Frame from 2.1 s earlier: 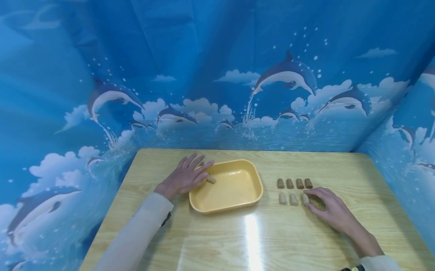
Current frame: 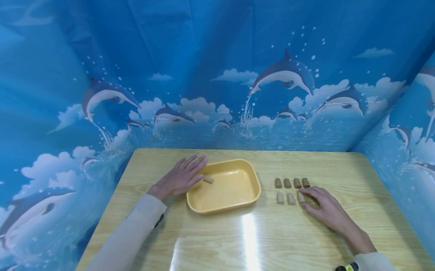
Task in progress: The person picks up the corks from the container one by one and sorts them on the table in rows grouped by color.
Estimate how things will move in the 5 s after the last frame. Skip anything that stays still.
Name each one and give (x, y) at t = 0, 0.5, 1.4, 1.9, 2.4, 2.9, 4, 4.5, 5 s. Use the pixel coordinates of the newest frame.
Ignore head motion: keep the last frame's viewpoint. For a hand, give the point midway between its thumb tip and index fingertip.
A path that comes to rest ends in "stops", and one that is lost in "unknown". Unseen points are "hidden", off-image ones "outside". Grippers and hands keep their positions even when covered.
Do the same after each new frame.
light beige cork: (208, 180) (208, 180) (208, 180) (208, 180) (208, 180) (209, 179) (217, 186) (219, 188) (216, 195)
right hand: (299, 197) (300, 193) (244, 179) (223, 179) (212, 183) (210, 187) (217, 185) (217, 190) (217, 194)

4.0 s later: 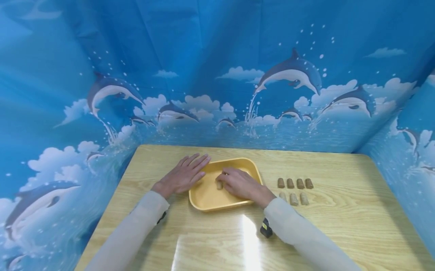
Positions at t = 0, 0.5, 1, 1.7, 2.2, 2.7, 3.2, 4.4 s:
light beige cork: (220, 184) (222, 186) (218, 193) (222, 189) (240, 181) (263, 178) (284, 182) (313, 193)
right hand: (220, 183) (220, 188) (219, 193) (222, 189) (240, 181) (263, 180) (284, 183) (314, 194)

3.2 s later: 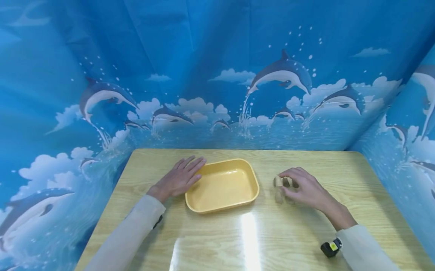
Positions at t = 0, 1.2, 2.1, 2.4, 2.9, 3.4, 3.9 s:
light beige cork: (279, 181) (308, 191) (309, 197) stops
right hand: (279, 183) (308, 192) (310, 197) stops

